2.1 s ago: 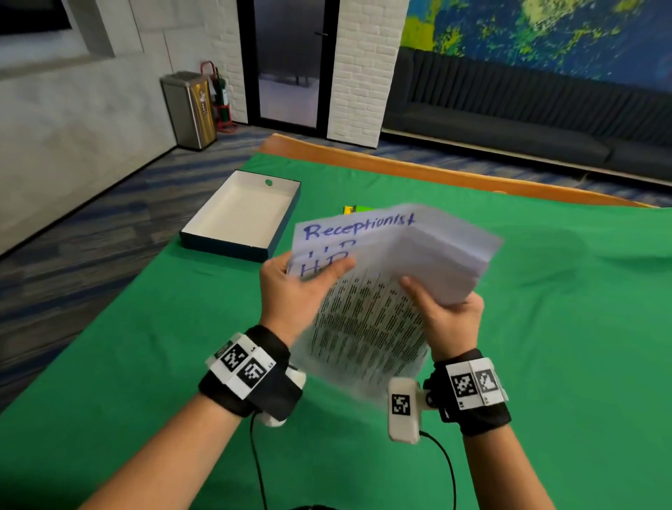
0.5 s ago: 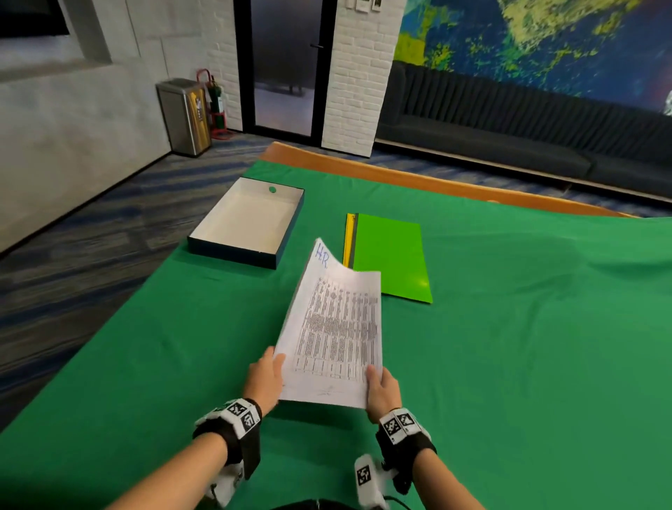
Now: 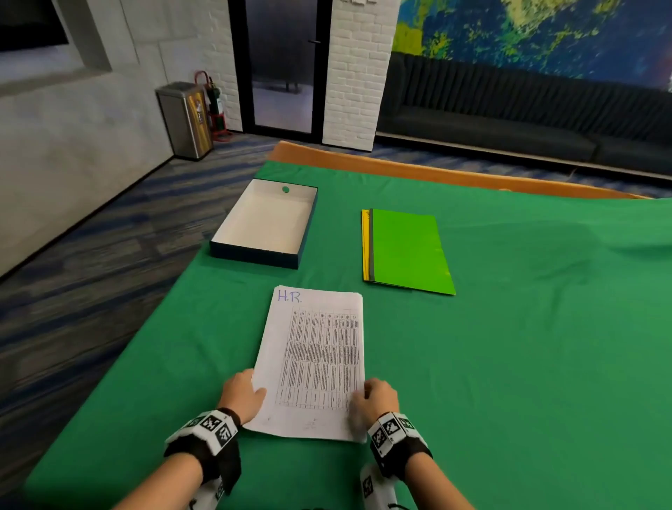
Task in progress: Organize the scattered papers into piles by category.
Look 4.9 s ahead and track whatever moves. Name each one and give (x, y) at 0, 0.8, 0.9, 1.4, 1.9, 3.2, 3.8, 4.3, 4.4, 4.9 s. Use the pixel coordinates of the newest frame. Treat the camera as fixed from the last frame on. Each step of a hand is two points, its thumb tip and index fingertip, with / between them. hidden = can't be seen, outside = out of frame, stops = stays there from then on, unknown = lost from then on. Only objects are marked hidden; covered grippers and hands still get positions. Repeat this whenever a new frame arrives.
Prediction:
first stack of H.R. papers: (312, 363) (326, 352) (332, 355) (354, 350) (356, 359) (345, 338) (400, 320) (391, 321) (370, 324) (358, 335)
second stack of H.R. papers: hidden hidden hidden (277, 361) (271, 356) (264, 322) (297, 343) (274, 323) stops
left hand: (261, 385)/(259, 373) (261, 389)/(257, 390) (264, 395)/(254, 387) (270, 392)/(249, 385) (254, 382)/(241, 378) (283, 347)/(287, 351) (279, 349)/(263, 355) (283, 331)/(280, 330) (296, 325)/(299, 339) (293, 365)/(284, 353)
right hand: (359, 390)/(359, 395) (358, 404)/(358, 401) (369, 401)/(369, 400) (380, 395)/(386, 405) (389, 403)/(400, 399) (379, 396)/(386, 390) (421, 378)/(434, 379) (411, 380)/(420, 380) (399, 384)/(407, 381) (388, 385)/(396, 383)

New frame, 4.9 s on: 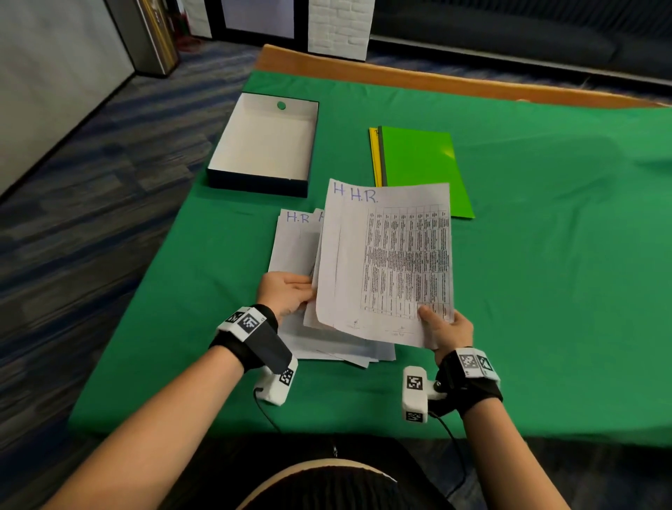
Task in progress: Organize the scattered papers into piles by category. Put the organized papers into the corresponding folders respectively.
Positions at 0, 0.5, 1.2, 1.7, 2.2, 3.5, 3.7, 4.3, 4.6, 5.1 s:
first stack of H.R. papers: (386, 263) (443, 265) (386, 275) (366, 278) (428, 140) (442, 212) (439, 210) (503, 252) stops
second stack of H.R. papers: (296, 258) (335, 284) (306, 278) (334, 259) stops
green folder: (422, 166) (422, 166) (422, 166) (422, 166) (422, 166) (422, 166) (422, 166) (422, 166) (525, 102) (530, 97)
left hand: (321, 296)/(309, 285) (313, 296)/(280, 309) (292, 290)/(283, 312) (336, 314)/(321, 295) (344, 224)/(329, 204) (417, 201)/(397, 190) (409, 228)/(390, 224) (422, 225)/(415, 215) (415, 212)/(416, 191) (410, 195)/(411, 199)
right hand: (418, 310)/(426, 307) (449, 320)/(458, 328) (409, 321)/(421, 318) (410, 299)/(438, 294) (426, 230)/(435, 223) (450, 223)/(460, 210) (442, 241)/(454, 228) (513, 293)/(510, 305) (511, 292)/(508, 297) (513, 294)/(515, 293)

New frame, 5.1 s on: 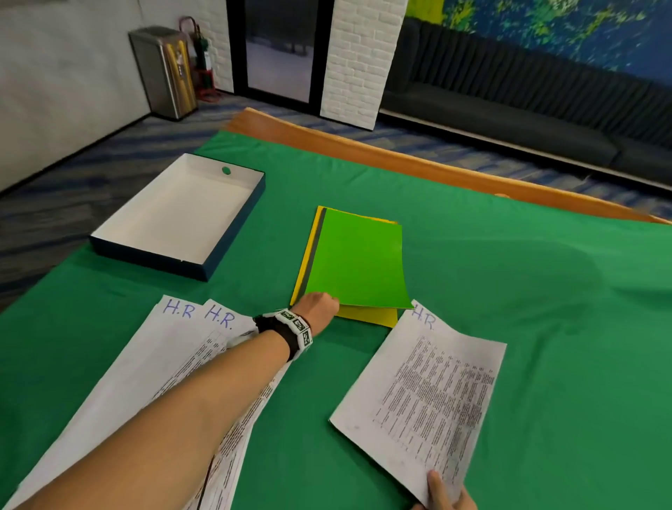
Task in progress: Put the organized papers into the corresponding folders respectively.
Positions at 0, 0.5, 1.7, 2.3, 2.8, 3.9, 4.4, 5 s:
first stack of H.R. papers: (425, 394) (504, 355) (359, 347) hidden hidden hidden hidden hidden
green folder: (357, 261) (355, 290) (347, 309) (349, 340) (306, 319) (23, 384) (15, 389) (12, 388)
yellow Receptionist folder: (368, 314) (368, 314) (368, 314) (368, 314) (368, 314) (346, 270) (341, 271) (336, 273)
left hand: (322, 301)/(326, 305) (327, 332)/(305, 332) (301, 366)/(312, 338) (295, 404)/(279, 370) (200, 395)/(196, 358) (116, 464)/(72, 418) (108, 447)/(72, 417) (149, 415)/(131, 390)
right hand: (425, 471)/(434, 464) (497, 418)/(498, 419) (373, 379)/(376, 384) (378, 400)/(399, 401) (357, 397)/(364, 403) (366, 323)/(391, 319) (363, 325)/(383, 319) (366, 312)/(385, 316)

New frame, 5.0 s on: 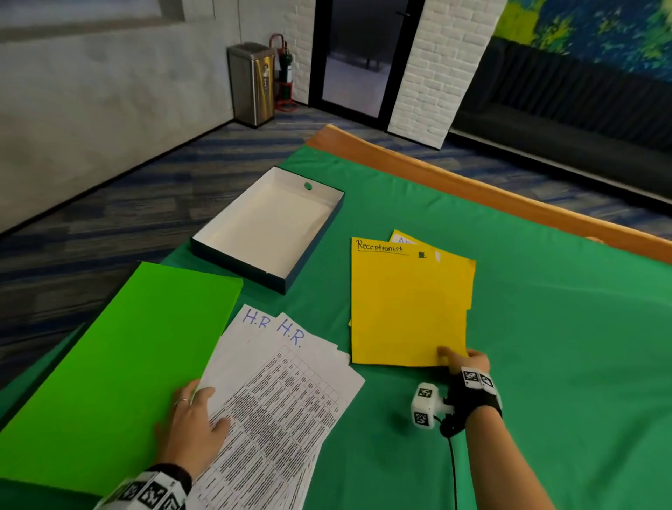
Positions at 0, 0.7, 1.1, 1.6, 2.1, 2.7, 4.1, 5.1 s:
second stack of H.R. papers: (271, 405) (271, 405) (271, 405) (271, 405) (271, 405) (219, 443) outside outside
yellow H.R. folder: hidden hidden (504, 306) (493, 427) outside outside stops
yellow Receptionist folder: (410, 305) (412, 310) (382, 307) stops
left hand: (227, 419)/(214, 390) (225, 418)/(214, 392) (223, 419)/(214, 396) (228, 479)/(228, 423) (185, 442)/(201, 399) (179, 445)/(169, 403) (176, 467)/(191, 456) (181, 452)/(191, 423)
right hand: (439, 353)/(457, 359) (470, 359)/(471, 367) (560, 352)/(548, 340) outside outside (266, 460)/(306, 450) outside outside

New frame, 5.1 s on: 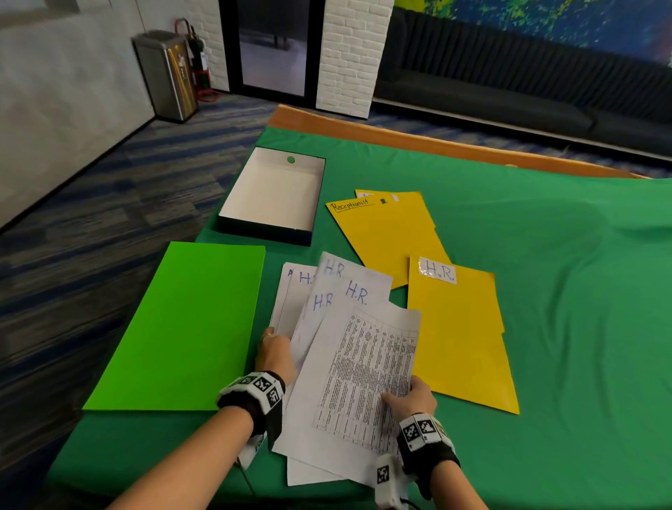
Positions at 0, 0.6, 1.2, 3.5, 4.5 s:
second stack of H.R. papers: (352, 370) (353, 369) (338, 372) (380, 320) (375, 286)
left hand: (289, 361)/(284, 344) (301, 336)/(307, 325) (287, 351)/(270, 359) (311, 257)/(320, 253) (330, 286)/(329, 281)
right hand: (383, 393)/(396, 383) (384, 393)/(398, 383) (384, 394)/(396, 384) (413, 318)/(415, 294) (390, 346)/(390, 347)

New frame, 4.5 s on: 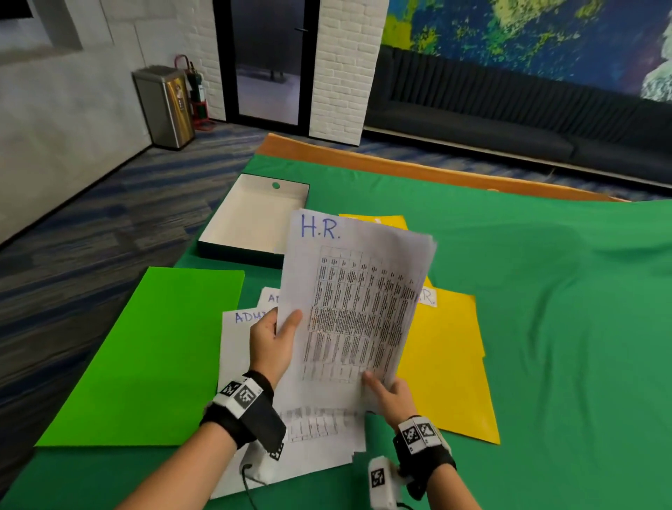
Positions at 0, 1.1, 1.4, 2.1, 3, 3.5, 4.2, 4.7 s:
second stack of H.R. papers: (352, 310) (515, 352) (547, 336) (459, 359) hidden hidden hidden hidden
green folder: (152, 352) (152, 352) (152, 352) (152, 352) (152, 352) (152, 352) (167, 351) (115, 262)
yellow H.R. folder: (449, 363) (446, 351) (466, 342) (447, 370) (453, 371) (383, 351) (323, 361) (265, 359)
left hand: (298, 312)/(298, 306) (435, 399)/(435, 400) (451, 405)/(429, 404) (423, 395)/(434, 417) (434, 414)/(394, 380) (307, 402)/(307, 385) (135, 417)/(45, 415) (9, 310)/outside
right hand: (363, 373)/(363, 374) (543, 410)/(536, 394) (555, 390)/(546, 370) (514, 394)/(509, 390) (485, 394)/(487, 392) (423, 394)/(428, 367) (342, 393)/(364, 371) (300, 390)/(310, 365)

